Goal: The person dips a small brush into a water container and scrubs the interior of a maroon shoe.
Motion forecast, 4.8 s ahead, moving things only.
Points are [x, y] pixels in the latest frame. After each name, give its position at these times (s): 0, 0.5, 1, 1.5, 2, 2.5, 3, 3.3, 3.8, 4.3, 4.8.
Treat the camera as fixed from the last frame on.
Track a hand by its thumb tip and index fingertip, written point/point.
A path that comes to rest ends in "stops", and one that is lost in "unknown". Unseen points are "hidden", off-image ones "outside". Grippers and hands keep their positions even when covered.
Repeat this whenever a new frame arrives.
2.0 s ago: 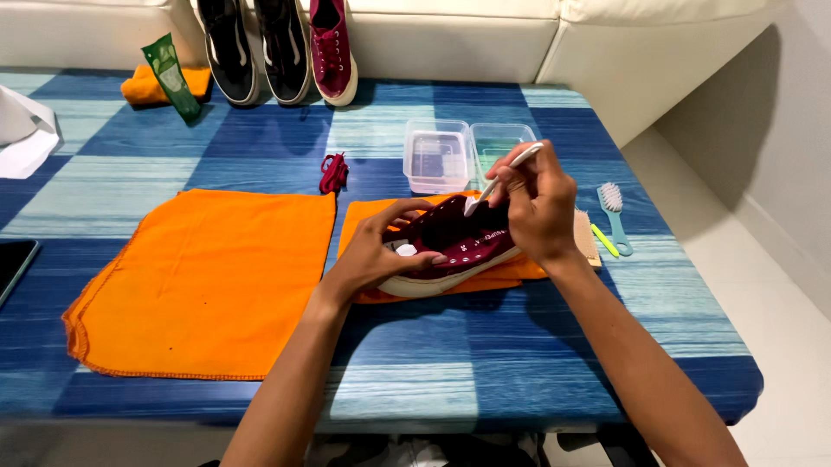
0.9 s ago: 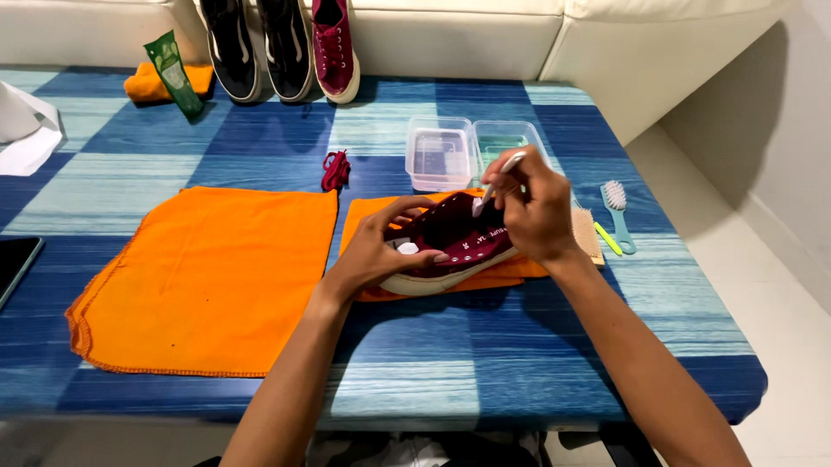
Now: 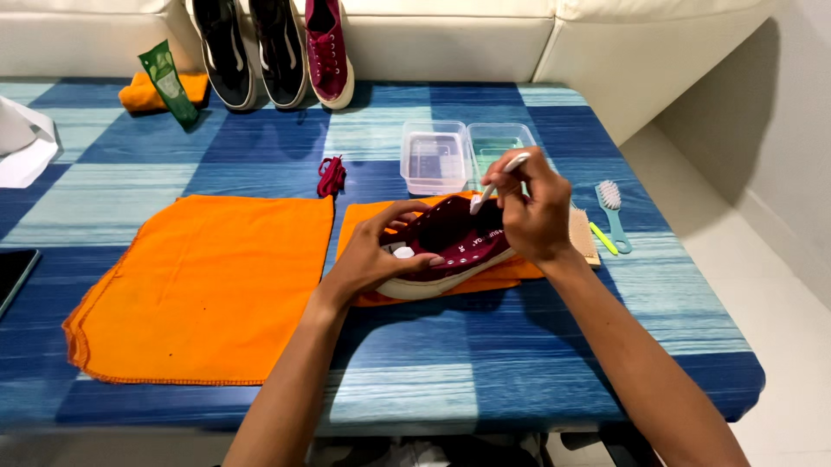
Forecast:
white toothbrush: [499, 179] [494, 182] [487, 187] [496, 179] [495, 179] [480, 189] [489, 183] [488, 182] [495, 176] [496, 178] [480, 190]
right hand: [494, 164]/[496, 174] [485, 169]/[485, 179] [477, 174]/[481, 185] [492, 162]/[498, 172] [493, 163]/[498, 173] [469, 179]/[475, 188] [483, 171]/[487, 178] [483, 171]/[487, 178] [493, 165]/[497, 173] [494, 169]/[497, 175] [475, 180]/[482, 186]

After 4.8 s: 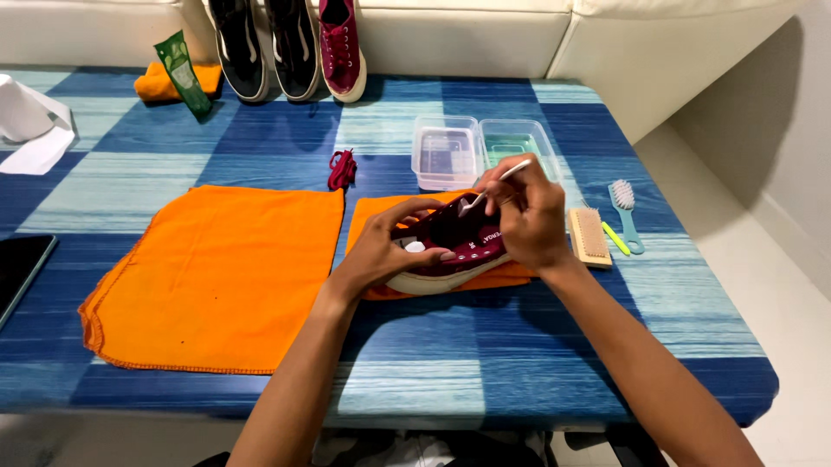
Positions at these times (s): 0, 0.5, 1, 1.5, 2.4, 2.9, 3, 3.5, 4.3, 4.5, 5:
white toothbrush: [495, 185] [503, 180] [501, 186] [488, 196] [478, 205] [466, 212] [469, 211] [465, 210] [475, 187] [463, 194] [496, 175]
right hand: [490, 176]/[497, 182] [501, 169]/[508, 177] [498, 176]/[503, 183] [484, 185]/[488, 194] [477, 194]/[477, 204] [464, 203]/[462, 213] [468, 200]/[465, 211] [464, 202]/[464, 211] [480, 174]/[484, 178] [464, 182]/[468, 185] [506, 159]/[514, 159]

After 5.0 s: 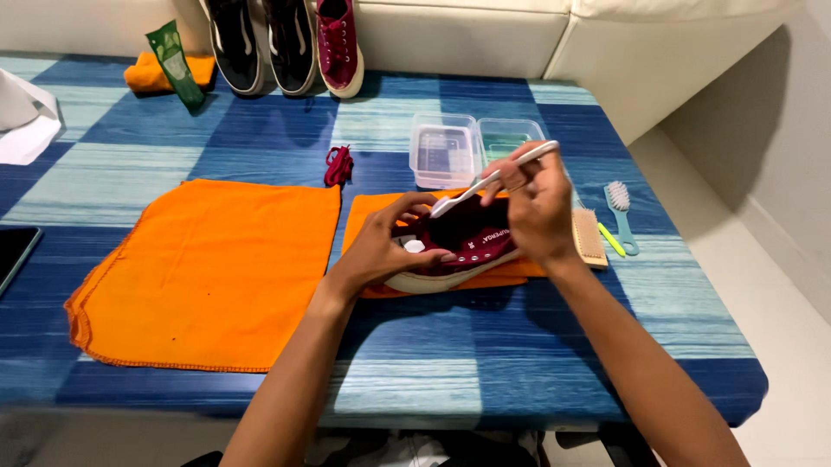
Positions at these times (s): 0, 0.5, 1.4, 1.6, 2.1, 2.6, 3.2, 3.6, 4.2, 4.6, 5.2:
white toothbrush: [495, 175] [506, 173] [518, 175] [523, 173] [510, 185] [520, 176] [521, 175] [515, 179] [516, 179] [533, 173] [531, 174]
right hand: [506, 160]/[513, 159] [518, 155]/[527, 154] [516, 160]/[526, 159] [524, 158]/[531, 156] [503, 178]/[514, 175] [515, 167]/[523, 165] [516, 164]/[522, 163] [509, 169]/[519, 168] [511, 170]/[522, 170] [529, 161]/[539, 163] [528, 159]/[538, 162]

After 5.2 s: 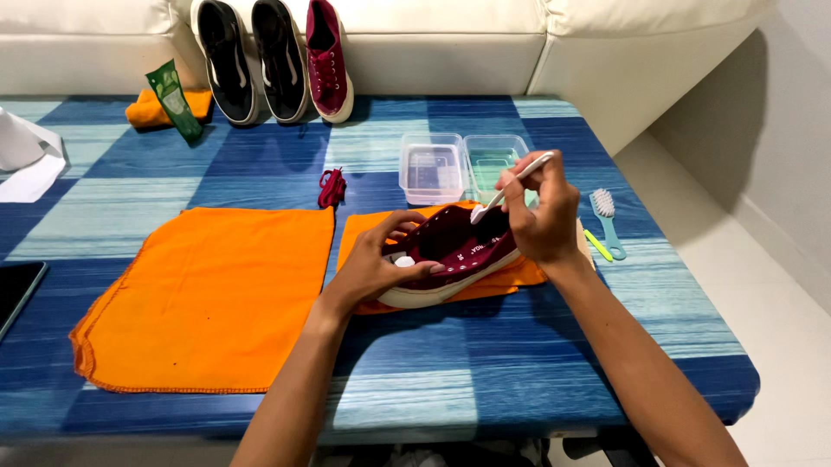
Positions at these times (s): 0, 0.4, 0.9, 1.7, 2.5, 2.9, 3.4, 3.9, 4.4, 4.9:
maroon sneaker without laces: [448, 258] [448, 258] [448, 257] [447, 258] [451, 256] [447, 258] [424, 260] stops
white toothbrush: [512, 184] [497, 192] [501, 187] [511, 181] [510, 182] [501, 190] [482, 199] [484, 196] [479, 199] [473, 206]
left hand: [441, 269]/[428, 216] [442, 269]/[429, 217] [441, 267]/[428, 215] [442, 269]/[429, 216] [438, 258]/[435, 229] [438, 256]/[433, 229] [408, 255]/[398, 245] [414, 258]/[406, 220] [415, 266]/[407, 221] [427, 255]/[410, 221]
right hand: [507, 170]/[517, 172] [485, 182]/[497, 180] [494, 175]/[502, 178] [506, 170]/[514, 172] [505, 169]/[514, 168] [494, 177]/[503, 175] [471, 191]/[483, 187] [472, 190]/[486, 189] [469, 193]/[483, 192] [460, 202]/[472, 201]

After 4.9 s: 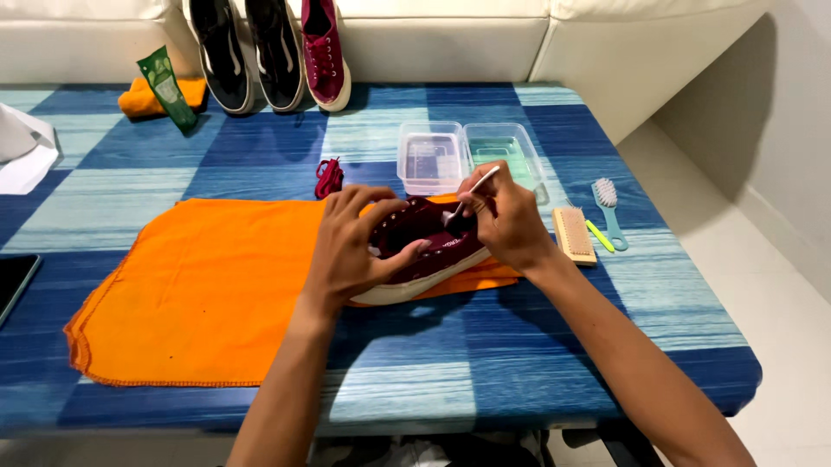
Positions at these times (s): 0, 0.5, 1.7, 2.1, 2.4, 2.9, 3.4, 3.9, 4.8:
white toothbrush: [471, 195] [477, 189] [486, 122] [475, 140] [478, 133] [489, 132] [473, 132] [472, 131] [497, 161]
left hand: [424, 245]/[407, 210] [428, 251]/[407, 208] [431, 251]/[411, 206] [434, 242]/[411, 194] [433, 241]/[411, 194] [431, 241]/[409, 194] [433, 240]/[410, 193] [433, 242]/[412, 194] [439, 251]/[416, 188]
right hand: [458, 191]/[470, 190] [462, 186]/[475, 185] [485, 111]/[504, 109] [469, 137]/[482, 135] [470, 129]/[483, 128] [484, 131]/[495, 131] [467, 126]/[475, 129] [465, 127]/[472, 125] [491, 159]/[494, 135]

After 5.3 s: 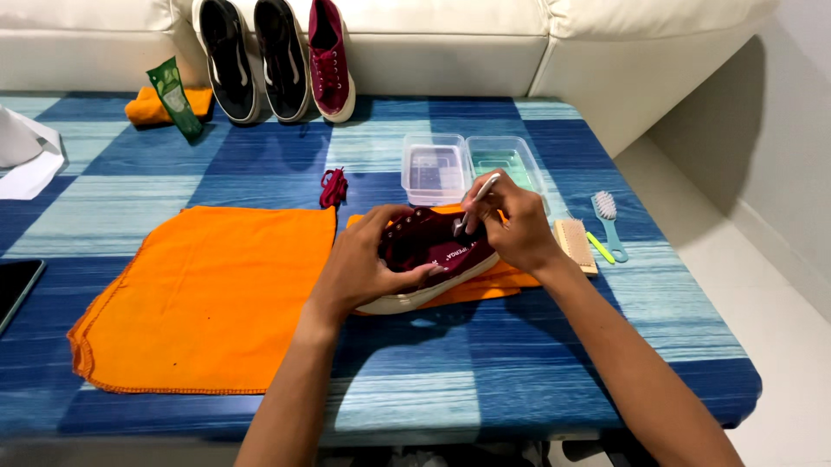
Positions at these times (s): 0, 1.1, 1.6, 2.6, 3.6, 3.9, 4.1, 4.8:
maroon sneaker without laces: [426, 259] [420, 282] [451, 297] stops
left hand: [438, 275]/[415, 211] [410, 239]/[424, 229] [438, 238]/[440, 235] [434, 250]/[447, 232] stops
right hand: [466, 200]/[469, 202] [462, 197]/[470, 197] [469, 194]/[477, 187] [472, 194]/[476, 194] [474, 189]/[478, 189] [474, 188]/[480, 190] [475, 189]/[481, 191] [471, 194]/[475, 196]

